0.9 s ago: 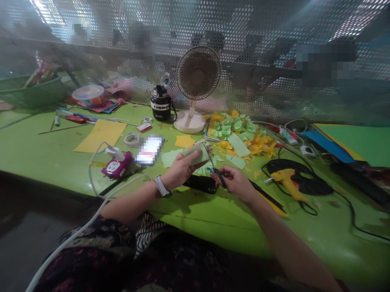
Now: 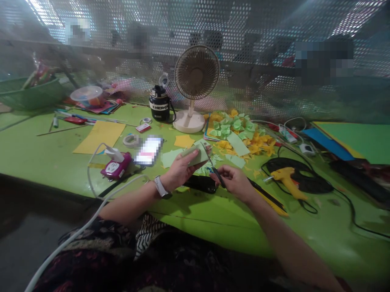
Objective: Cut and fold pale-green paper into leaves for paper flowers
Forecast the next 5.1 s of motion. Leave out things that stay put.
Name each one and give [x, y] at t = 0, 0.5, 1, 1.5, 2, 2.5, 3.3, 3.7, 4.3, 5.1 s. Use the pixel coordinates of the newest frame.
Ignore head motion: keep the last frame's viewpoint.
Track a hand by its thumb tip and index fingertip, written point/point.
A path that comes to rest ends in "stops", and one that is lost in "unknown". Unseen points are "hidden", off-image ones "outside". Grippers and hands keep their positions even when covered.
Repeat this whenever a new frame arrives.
black-handled scissors: [215, 171] [217, 171] [228, 167] [226, 173] stops
folded pale-green paper: [196, 154] [197, 154] [195, 156] [210, 160] [199, 150] [195, 155] hidden hidden hidden [201, 159]
left hand: [200, 150]/[204, 147] [198, 150]/[202, 147] [197, 148]/[202, 145] [212, 155]/[218, 155] [205, 147]/[201, 145] [200, 151]/[198, 151] [205, 149]/[205, 148] [211, 151]/[211, 151] [215, 151]/[214, 149] [232, 189]/[232, 189]
right hand: [207, 178]/[214, 178] [209, 178]/[217, 180] [221, 168]/[232, 174] [230, 156]/[226, 159] [240, 152]/[237, 161] [234, 154]/[232, 160] [236, 190]/[242, 189] [241, 164]/[241, 166] [237, 189]/[237, 189] [239, 191]/[238, 192]

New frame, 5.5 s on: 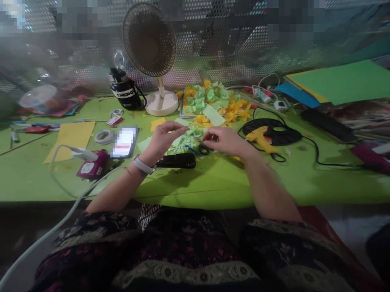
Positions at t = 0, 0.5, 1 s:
blue pen: [192, 150] [192, 144] [172, 130]
left hand: [187, 129]/[187, 130] [173, 127]/[176, 127] [175, 128]/[178, 127]
right hand: [204, 143]/[205, 143] [201, 148]/[200, 146] [194, 136]/[189, 132]

